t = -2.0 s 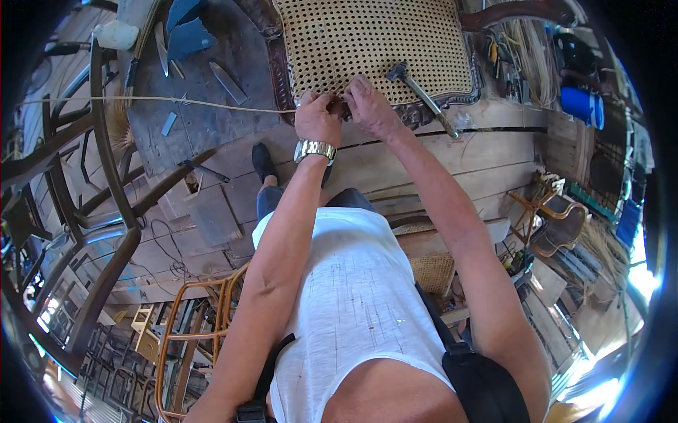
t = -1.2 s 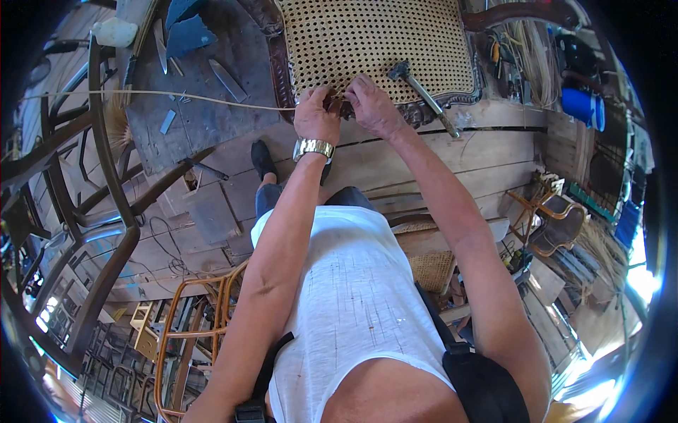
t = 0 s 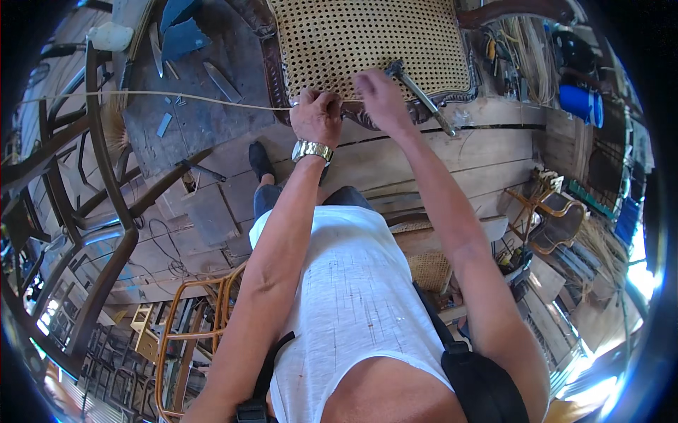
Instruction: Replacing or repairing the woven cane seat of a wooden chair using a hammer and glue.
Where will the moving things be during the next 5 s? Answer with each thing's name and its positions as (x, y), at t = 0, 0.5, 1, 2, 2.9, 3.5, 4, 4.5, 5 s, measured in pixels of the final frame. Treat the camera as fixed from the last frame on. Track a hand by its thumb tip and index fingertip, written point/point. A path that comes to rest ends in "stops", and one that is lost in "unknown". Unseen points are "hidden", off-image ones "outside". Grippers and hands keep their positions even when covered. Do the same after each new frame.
metal-handled claw hammer: (420, 94) (415, 92) (394, 118) (377, 110) (369, 110) (367, 115) (368, 117) (357, 122) (359, 120)
left hand: (338, 101)/(335, 99) (337, 102)/(331, 100) (336, 102)/(333, 100) (336, 102)/(334, 100) (336, 102)/(333, 101) (335, 103)/(331, 99) (327, 101)/(325, 92) (325, 98)/(321, 93) (322, 98)/(319, 94)
right hand: (347, 89)/(350, 84) (428, 107)/(434, 100) (389, 152)/(388, 145) (385, 142)/(389, 124) (377, 149)/(382, 127) (376, 150)/(380, 131) (377, 151)/(382, 131) (368, 153)/(369, 135) (367, 150)/(368, 131)

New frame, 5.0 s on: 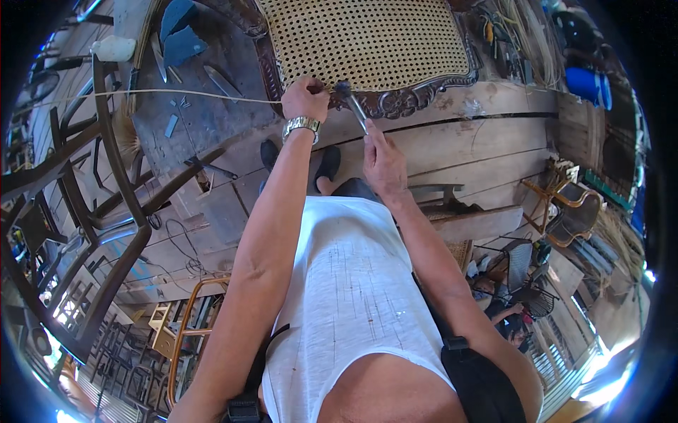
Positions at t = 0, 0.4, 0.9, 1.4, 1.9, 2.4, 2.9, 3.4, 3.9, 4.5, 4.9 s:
metal-handled claw hammer: (357, 110) (357, 112) (357, 111) (365, 112) (397, 157) (334, 122) (340, 121) (333, 75) (329, 70) stops
long thin cane strip: (180, 92) (179, 91) (177, 92) (177, 88) (172, 95) (176, 87) (187, 59) (176, 80) (171, 105) (199, 41) (239, 22)
left hand: (322, 93)/(319, 88) (323, 94)/(317, 88) (321, 92)/(317, 88) (321, 91)/(317, 87) (315, 137)/(313, 124) (286, 98)/(278, 106) (288, 99)/(275, 107) (283, 99)/(275, 112) (288, 109)/(284, 120) (293, 98)/(280, 100) (288, 96)/(288, 92)
right hand: (368, 140)/(368, 120) (367, 141)/(367, 123) (365, 145)/(367, 125) (370, 144)/(375, 124) (393, 183)/(403, 171) (333, 150)/(343, 146) (337, 149)/(349, 144) (320, 102)/(336, 107) (315, 101)/(335, 101) (316, 100)/(336, 93) (317, 106)/(334, 95)

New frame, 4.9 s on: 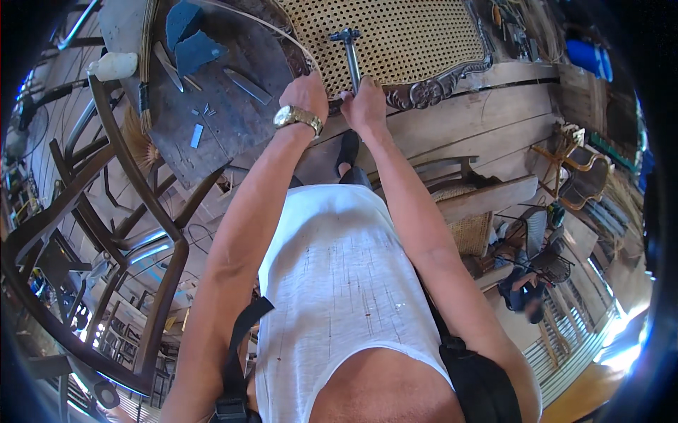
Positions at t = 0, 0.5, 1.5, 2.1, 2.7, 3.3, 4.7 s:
metal-handled claw hammer: (352, 63) (353, 66) (386, 57) (391, 64) stops
long thin cane strip: (260, 21) (244, 12) outside (263, 3) outside (237, 25) (264, 28)
left hand: (316, 91)/(314, 87) (316, 93)/(314, 86) (327, 95)/(315, 84) (329, 95)/(320, 82) (332, 86)/(327, 85) (335, 95)/(331, 88) (325, 100)/(325, 94)
right hand: (345, 99)/(360, 86) (346, 94)/(361, 89) (385, 81)/(398, 74) (336, 100)/(350, 113) (269, 95)/(272, 90) (218, 106)/(217, 105) (350, 98)/(352, 100)

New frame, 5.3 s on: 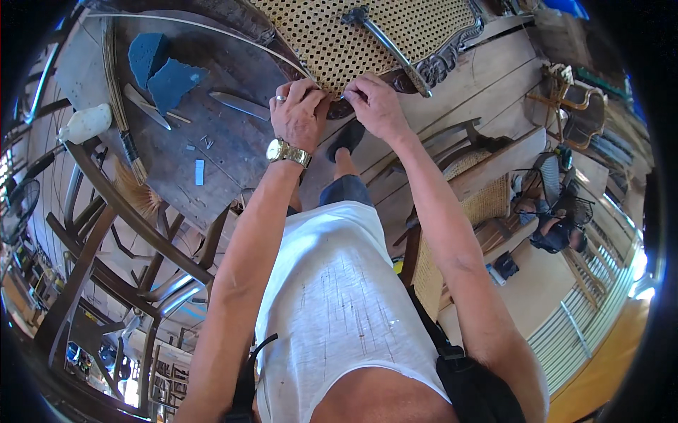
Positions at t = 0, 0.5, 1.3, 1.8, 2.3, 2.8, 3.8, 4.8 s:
long thin cane strip: (228, 33) (222, 31) (235, 36) (239, 37) (234, 36) (236, 39) (266, 55) (228, 32)
left hand: (327, 101)/(325, 97) (329, 100)/(324, 96) (329, 104)/(326, 95) (328, 102)/(327, 94) (329, 101)/(326, 97) (325, 101)/(324, 93) (297, 79)/(281, 69) (308, 71)/(293, 69)
right hand: (347, 93)/(351, 91) (349, 91)/(351, 89) (351, 91)/(355, 89) (369, 78)/(373, 81) (359, 91)/(363, 92) (358, 100)/(361, 95) (339, 131)/(338, 121) (335, 132)/(336, 121)

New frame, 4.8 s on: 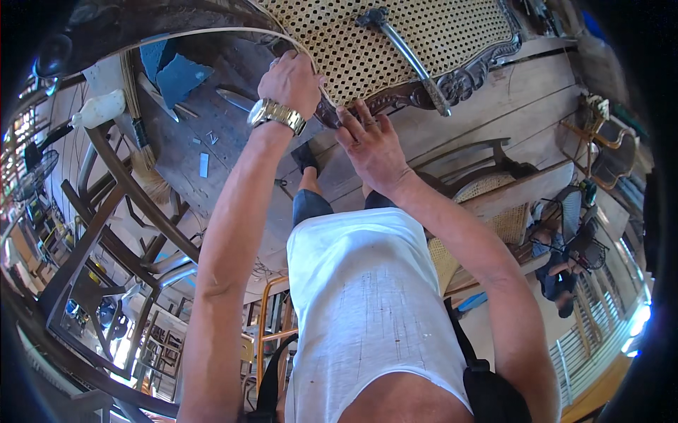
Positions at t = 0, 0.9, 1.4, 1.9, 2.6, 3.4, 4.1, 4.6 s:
long thin cane strip: (237, 29) (235, 39) (232, 38) (230, 35) (226, 31) (228, 29) (243, 31) (252, 32)
left hand: (320, 73)/(305, 69) (323, 96)/(319, 85) (334, 95)/(315, 81) (336, 99)/(320, 78) (339, 97)/(322, 80) stops
right hand: (342, 140)/(344, 129) (340, 140)/(341, 128) (349, 141)/(342, 124) (383, 116)/(385, 112) (359, 95)/(364, 92) (379, 88)/(384, 90) (369, 88)/(374, 86) (349, 102)/(353, 96)

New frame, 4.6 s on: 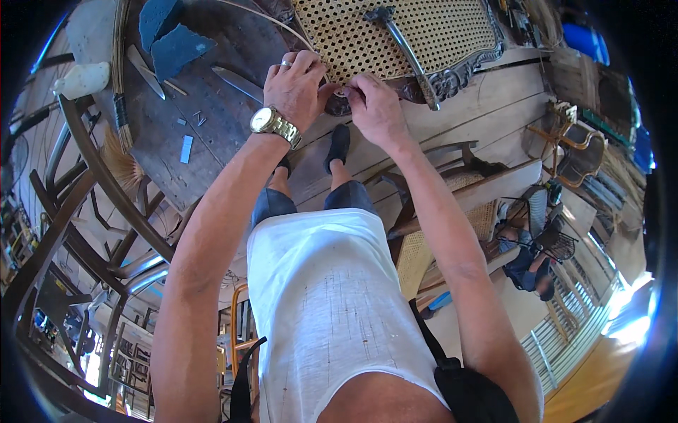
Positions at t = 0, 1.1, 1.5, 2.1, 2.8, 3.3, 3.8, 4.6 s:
long thin cane strip: (260, 14) (265, 17) (266, 17) (261, 17) (229, 4) (237, 8) (250, 12) (244, 11)
left hand: (331, 87)/(323, 71) (330, 87)/(324, 69) (329, 88)/(324, 70) (325, 89)/(323, 71) (325, 89)/(322, 71) (328, 87)/(321, 68) (328, 91)/(335, 77) (334, 101)/(335, 90)
right hand: (345, 92)/(349, 87) (347, 90)/(350, 87) (346, 90)/(350, 86) (344, 106)/(347, 92) (342, 102)/(345, 93) (335, 90)/(345, 89) (340, 90)/(344, 85) (336, 93)/(349, 83)

